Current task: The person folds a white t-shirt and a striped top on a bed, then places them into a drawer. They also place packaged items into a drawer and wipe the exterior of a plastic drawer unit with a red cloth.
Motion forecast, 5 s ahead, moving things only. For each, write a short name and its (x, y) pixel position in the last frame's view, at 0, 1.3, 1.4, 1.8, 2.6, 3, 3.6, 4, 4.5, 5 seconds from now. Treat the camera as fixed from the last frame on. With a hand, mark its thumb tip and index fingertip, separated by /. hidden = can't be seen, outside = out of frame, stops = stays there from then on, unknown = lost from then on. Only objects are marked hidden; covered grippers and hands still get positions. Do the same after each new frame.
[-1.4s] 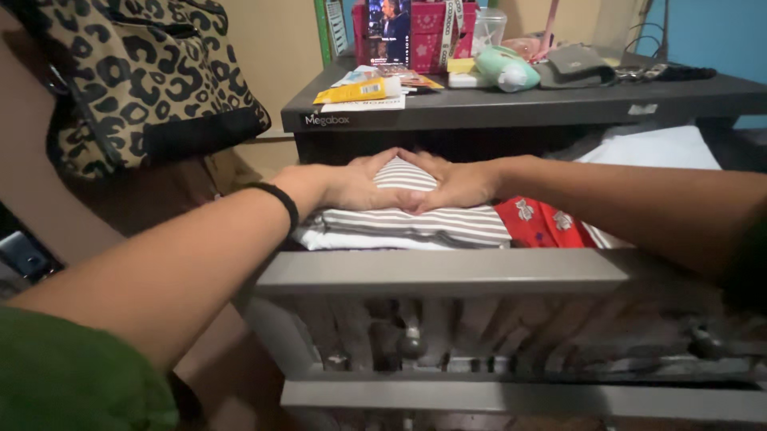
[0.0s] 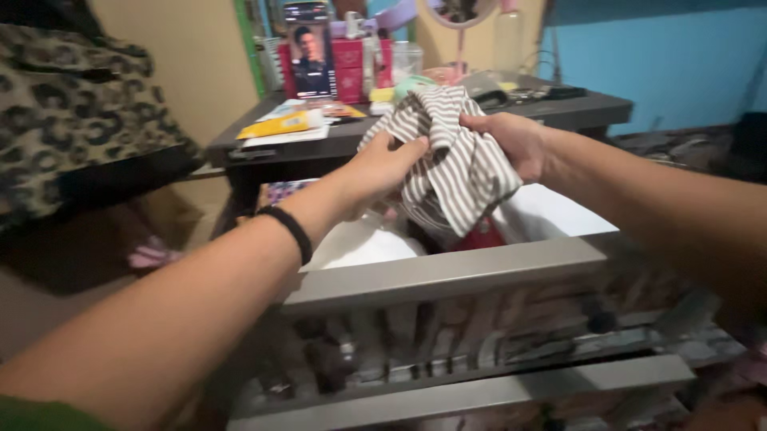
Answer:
grey and white striped top: (449, 162) (457, 231) (457, 231) hidden hidden hidden hidden hidden hidden hidden
grey stone-patterned plastic drawer: (461, 326) (470, 336) (471, 336) (443, 255) (439, 240) (423, 226) (423, 226) hidden hidden hidden
left hand: (422, 145)/(409, 157) (459, 322)/(433, 253) (459, 311)/(434, 249) (424, 209)/(397, 135) (415, 193)/(385, 143) (503, 231)/(478, 172) outside unknown
right hand: (463, 119)/(443, 138) (550, 324)/(495, 252) (543, 316)/(494, 248) (482, 221)/(467, 136) (454, 198)/(461, 135) (528, 225)/(546, 171) outside unknown

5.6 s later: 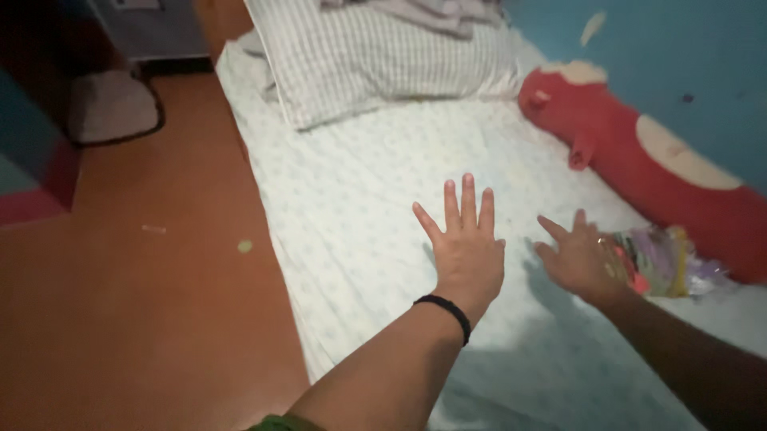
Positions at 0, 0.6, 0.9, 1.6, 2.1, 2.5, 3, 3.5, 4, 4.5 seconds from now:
yellow-trimmed pack of colourful garments: (645, 263) (509, 285) (499, 328) (487, 324) (475, 304) (476, 311) (507, 332) stops
purple-trimmed clear Avon pack: (707, 275) (707, 275) (707, 275) (678, 277) (594, 265) (601, 277) (508, 141) (403, 283) (370, 414) (327, 368)
left hand: (500, 242)/(484, 188) (467, 303)/(455, 249) (453, 309)/(430, 256) (466, 336)/(450, 275) (441, 333)/(425, 283) (435, 333)/(407, 264) (406, 146)/(355, 115) (322, 178)/(293, 162) (315, 298)/(327, 311) (314, 240)/(331, 265)
right hand: (535, 246)/(540, 217) (457, 323)/(456, 282) (573, 271)/(568, 258) (604, 295)/(617, 292) (524, 281)/(534, 255) (525, 265)/(534, 267) outside (395, 114)/(375, 124) (379, 313)/(369, 279) (338, 273)/(331, 283)

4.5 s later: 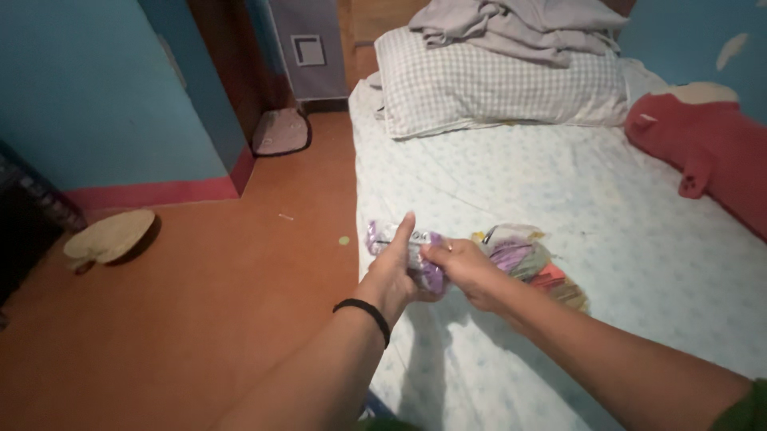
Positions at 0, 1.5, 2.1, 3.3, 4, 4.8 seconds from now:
yellow-trimmed pack of colourful garments: (533, 266) outside hidden hidden hidden hidden
purple-trimmed clear Avon pack: (413, 254) outside hidden hidden hidden hidden
left hand: (407, 219)/(417, 247) outside/(56, 169) unknown
right hand: (422, 246)/(416, 255) (98, 102)/(121, 99) unknown

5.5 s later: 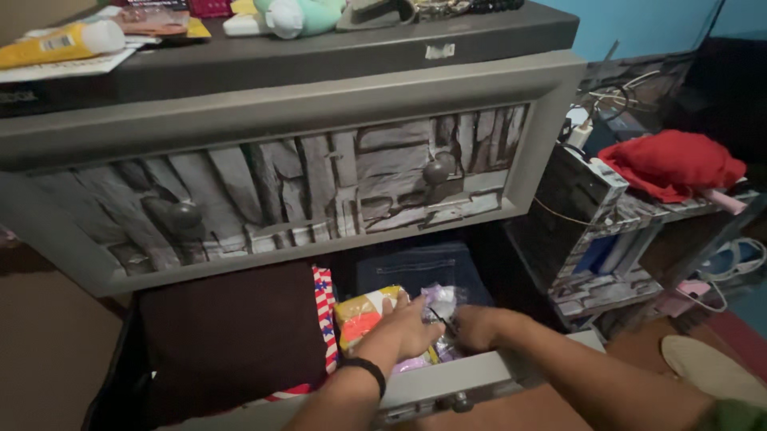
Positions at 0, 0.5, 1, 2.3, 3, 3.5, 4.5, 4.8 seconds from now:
grey stone-patterned plastic drawer: (389, 401) (389, 401) (389, 401) (389, 401) (373, 394) (336, 328) (339, 283) (339, 283)
yellow-trimmed pack of colourful garments: (372, 317) (372, 317) (372, 317) (389, 324) (379, 307) (379, 307) hidden hidden
purple-trimmed clear Avon pack: (441, 314) (440, 303) (445, 303) (427, 301) (435, 289) (435, 289) hidden hidden
left hand: (446, 329)/(427, 292) (399, 423)/(397, 324) (422, 380)/(397, 326) (384, 382)/(410, 325) (397, 391)/(410, 311) (334, 311)/(313, 217) (619, 216)/(662, 147) (693, 188)/(718, 119)
right hand: (455, 342)/(453, 338) (478, 414)/(422, 298) (443, 336)/(443, 306) (432, 337)/(420, 306) (454, 386)/(417, 313) (415, 285)/(444, 210) (662, 160)/(673, 155) (698, 164)/(729, 130)

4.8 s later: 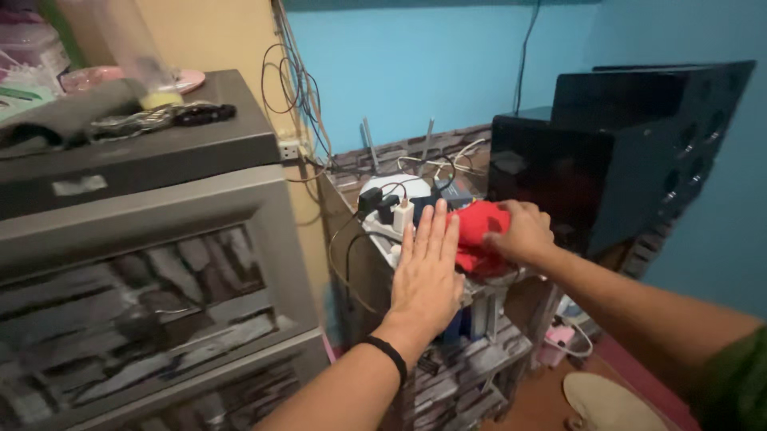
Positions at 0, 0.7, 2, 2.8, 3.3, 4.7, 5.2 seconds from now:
red cloth: (482, 233) (476, 186) (157, 190) outside outside outside outside
left hand: (460, 276)/(452, 213) (454, 263)/(428, 202) outside outside outside unknown
right hand: (484, 238)/(500, 203) (513, 163)/(522, 150) (110, 213)/(122, 159) outside outside outside outside

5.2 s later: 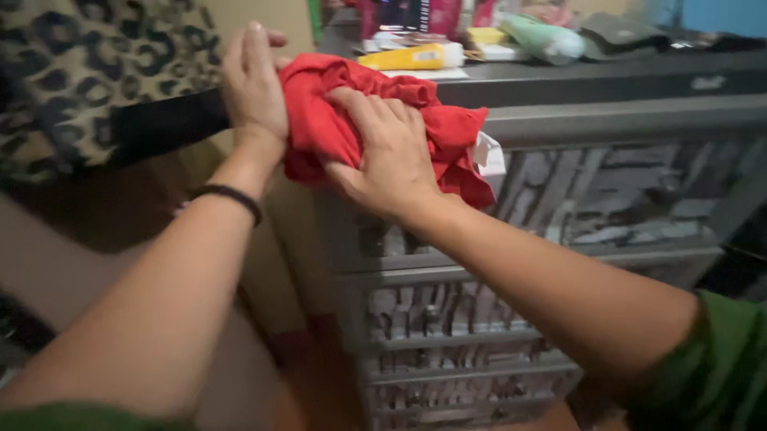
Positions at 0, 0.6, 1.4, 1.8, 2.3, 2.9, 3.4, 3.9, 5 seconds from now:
red cloth: (372, 126) (751, 106) outside outside outside (590, 113) (568, 116) (639, 117) outside
left hand: (252, 23)/(277, 37) (657, 107)/(666, 78) (762, 141)/(733, 72) outside/(724, 81) (684, 105)/(668, 91) (487, 141)/(477, 124) (470, 142)/(464, 129) (514, 120)/(515, 104) (721, 70)/(707, 72)
right hand: (332, 160)/(337, 96) (730, 117)/outside outside outside (723, 112)/(754, 71) (532, 133)/(547, 66) (515, 137)/(519, 75) (595, 133)/(609, 75) outside

